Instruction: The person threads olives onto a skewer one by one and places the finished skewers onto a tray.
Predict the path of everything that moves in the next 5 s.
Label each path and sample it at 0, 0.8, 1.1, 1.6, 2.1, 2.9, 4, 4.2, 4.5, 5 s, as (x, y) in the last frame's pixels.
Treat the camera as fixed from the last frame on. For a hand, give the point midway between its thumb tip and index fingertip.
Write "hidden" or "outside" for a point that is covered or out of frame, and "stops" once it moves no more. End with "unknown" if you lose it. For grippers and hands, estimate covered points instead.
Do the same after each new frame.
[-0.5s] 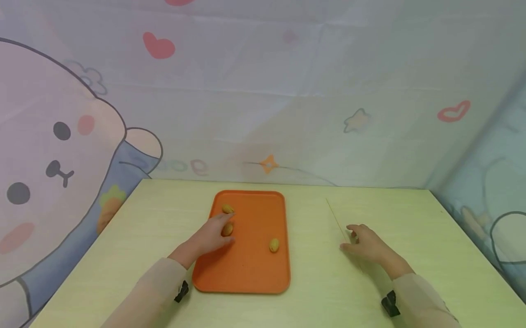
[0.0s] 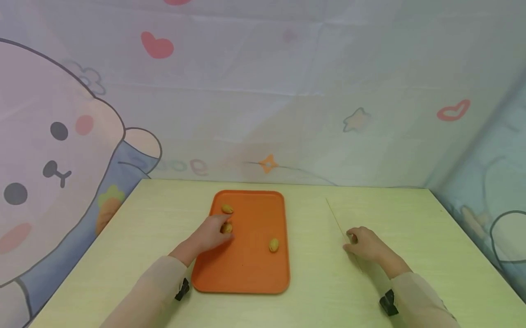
thin wooden skewer: (344, 234) (345, 234) (345, 234) (343, 232) (339, 218) (321, 223) (296, 257) stops
yellow-green olive: (227, 229) (228, 228) (229, 228) (229, 228) (227, 224) (223, 232) (232, 255) (233, 256) (235, 257) (237, 259)
left hand: (233, 222) (233, 225) (232, 228) (234, 227) (231, 222) (229, 230) (237, 253) (239, 254) (242, 255) (245, 256)
right hand: (339, 235) (342, 238) (344, 238) (344, 235) (345, 223) (337, 230) (321, 254) stops

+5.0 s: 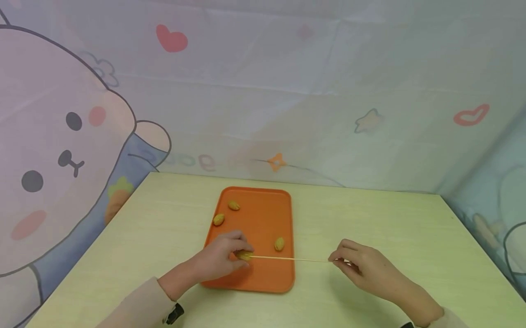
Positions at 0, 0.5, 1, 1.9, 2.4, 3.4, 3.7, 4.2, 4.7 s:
thin wooden skewer: (305, 260) (304, 260) (302, 260) (299, 261) (296, 261) (291, 261) (290, 260) (288, 261) (285, 260)
yellow-green olive: (243, 256) (244, 258) (246, 257) (250, 258) (252, 258) (256, 259) (258, 259) (260, 259) (262, 260)
left hand: (250, 254) (252, 256) (253, 256) (257, 256) (259, 256) (263, 258) (265, 258) (267, 258) (270, 257)
right hand: (327, 257) (326, 258) (323, 258) (322, 259) (319, 259) (313, 258) (312, 258) stops

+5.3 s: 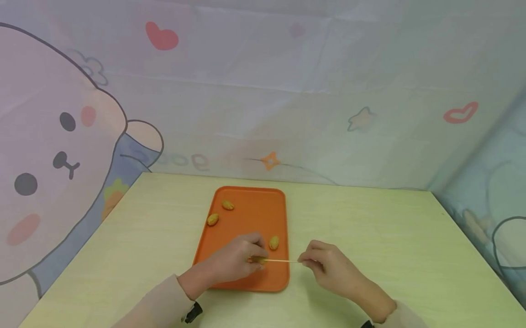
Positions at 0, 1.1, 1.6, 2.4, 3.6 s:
thin wooden skewer: (275, 261) (269, 263) (268, 264) (267, 263) (283, 253)
yellow-green olive: (259, 261) (266, 264) (271, 265) (277, 266) (295, 255)
left hand: (266, 258) (272, 261) (276, 262) (283, 261) (282, 251)

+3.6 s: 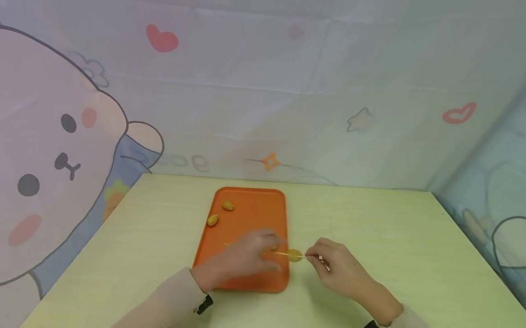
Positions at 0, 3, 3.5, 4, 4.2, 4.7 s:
thin wooden skewer: (283, 253) (345, 246) (345, 245) (338, 246) (334, 250) (325, 260)
yellow-green olive: (294, 255) (359, 250) (359, 249) (353, 250) (348, 252) (339, 263)
yellow-green olive: hidden hidden hidden (269, 240) (263, 242) (252, 250)
right hand: (301, 253) (366, 253) (366, 251) (358, 252) (354, 253) (346, 262)

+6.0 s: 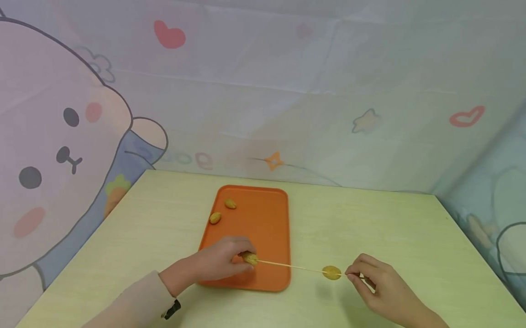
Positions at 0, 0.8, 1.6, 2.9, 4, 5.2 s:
thin wooden skewer: (316, 271) (314, 270) (310, 268) (304, 265) (299, 263) (292, 263)
yellow-green olive: (331, 272) (330, 273) (326, 271) (321, 268) (315, 266) (308, 266)
yellow-green olive: (251, 259) (253, 259) (256, 259) (260, 258) (266, 258) (272, 260)
left hand: (254, 258) (258, 259) (260, 260) (263, 260) (270, 259) (275, 261)
right hand: (339, 272) (338, 272) (333, 269) (327, 264) (321, 262) (316, 263)

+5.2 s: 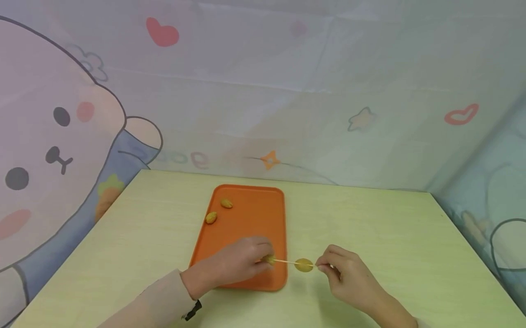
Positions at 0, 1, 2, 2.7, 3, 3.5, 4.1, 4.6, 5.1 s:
thin wooden skewer: (288, 262) (283, 264) (281, 266) (289, 253) (303, 248) (322, 248) stops
yellow-green olive: (304, 265) (299, 266) (296, 268) (305, 258) (318, 253) (337, 255) (339, 256) (336, 258) (335, 258)
yellow-green olive: (269, 260) (274, 262) (281, 266) (287, 252) (299, 247) (318, 247) stops
left hand: (271, 260) (276, 262) (280, 264) (281, 249) (269, 233) (247, 218) (228, 213) (218, 209) (216, 210)
right hand: (312, 262) (307, 263) (305, 265) (312, 255) (325, 252) (345, 256) stops

